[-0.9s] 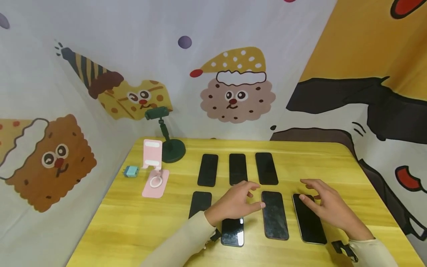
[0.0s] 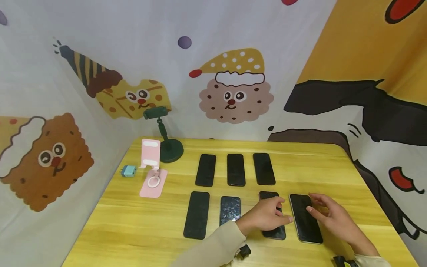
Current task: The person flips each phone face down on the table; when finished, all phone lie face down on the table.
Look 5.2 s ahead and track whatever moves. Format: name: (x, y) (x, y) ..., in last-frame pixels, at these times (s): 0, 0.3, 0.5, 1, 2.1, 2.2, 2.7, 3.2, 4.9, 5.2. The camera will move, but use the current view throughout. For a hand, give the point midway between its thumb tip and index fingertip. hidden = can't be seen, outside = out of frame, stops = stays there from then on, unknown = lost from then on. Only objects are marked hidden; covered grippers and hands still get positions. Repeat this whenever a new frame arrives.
white phone: (306, 218) (306, 218) (306, 218) (307, 218) (313, 216) (313, 215) (318, 219) (318, 215) (316, 217) (315, 216)
left hand: (292, 211) (299, 215) (302, 215) (300, 211) (309, 209) (310, 211) (316, 216) (313, 212) (310, 213) (312, 216)
right hand: (309, 202) (310, 205) (311, 206) (311, 207) (307, 207) (308, 206) (315, 205) (325, 200) (322, 206) (322, 206)

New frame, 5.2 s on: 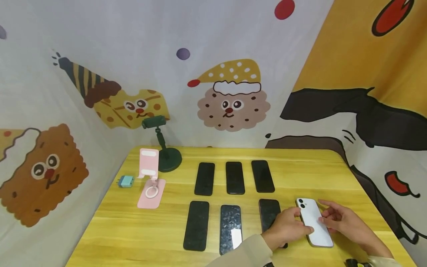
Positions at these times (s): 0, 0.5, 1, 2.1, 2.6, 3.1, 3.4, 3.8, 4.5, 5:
white phone: (315, 222) (312, 223) (310, 207) stops
pink phone: (270, 215) (270, 215) (270, 215) (270, 215) (273, 224) (275, 223) (276, 222) (279, 222) (287, 219) (286, 216)
left hand: (312, 222) (311, 221) (295, 209) (273, 214) (269, 216) (270, 214) (270, 212) (275, 212) (286, 217) (283, 212)
right hand: (321, 212) (321, 210) (306, 202) (286, 212) (284, 214) (283, 217) (281, 216) (278, 212) (283, 208) (288, 206)

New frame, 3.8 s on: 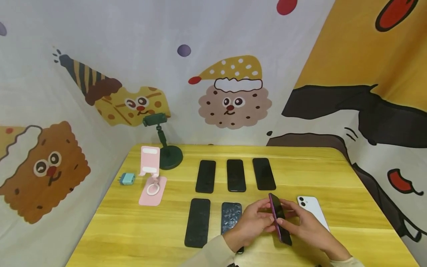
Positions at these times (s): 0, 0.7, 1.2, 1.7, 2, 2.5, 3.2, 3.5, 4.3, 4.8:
pink phone: (280, 220) (288, 217) (287, 214) (286, 218) (284, 220) (284, 221) (281, 223) (281, 224) (281, 218) (281, 218)
left hand: (276, 210) (287, 214) (284, 210) (280, 209) (280, 208) (281, 213) (280, 214) (280, 214) (269, 211) (244, 208)
right hand: (280, 210) (284, 206) (289, 204) (290, 209) (290, 212) (289, 214) (288, 215) (287, 216) (283, 207) (261, 205)

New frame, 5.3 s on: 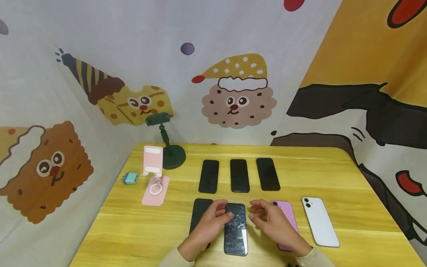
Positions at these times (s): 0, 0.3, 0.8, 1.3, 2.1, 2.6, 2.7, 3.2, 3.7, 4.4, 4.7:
teal phone: (236, 229) (236, 229) (240, 229) (240, 226) (245, 226) (251, 227) (252, 228) (250, 226) (246, 225) stops
left hand: (231, 208) (230, 209) (232, 211) (232, 210) (244, 211) (248, 220) (246, 220) (244, 217) (241, 215) (241, 219) (241, 221)

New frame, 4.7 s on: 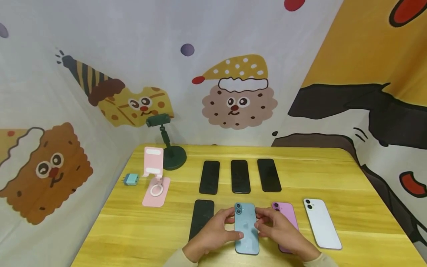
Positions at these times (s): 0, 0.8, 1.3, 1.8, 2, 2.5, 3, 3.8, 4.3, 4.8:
black phone: (202, 219) (202, 219) (202, 219) (202, 219) (203, 224) (204, 224) (205, 223) (205, 222) (210, 221) (216, 222)
left hand: (241, 222) (230, 219) (207, 210) (199, 209) (199, 208) (199, 206) (196, 203) (196, 205) (204, 202) (216, 206)
right hand: (255, 218) (243, 211) (224, 213) (219, 215) (219, 215) (217, 216) (217, 215) (217, 217) (215, 215) (215, 213)

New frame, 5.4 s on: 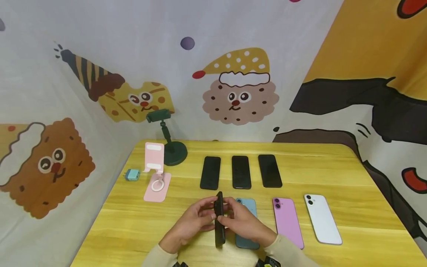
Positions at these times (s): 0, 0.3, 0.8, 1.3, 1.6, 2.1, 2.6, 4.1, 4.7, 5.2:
black phone: (220, 220) (220, 218) (216, 215) (211, 217) stops
left hand: (217, 208) (214, 207) (209, 206) (204, 204) (204, 205) (204, 206) (205, 205) (199, 180) (200, 169) (201, 167)
right hand: (218, 209) (221, 208) (219, 207) (217, 212) (218, 209) (219, 208) (220, 206) (218, 181) (217, 168) (217, 167)

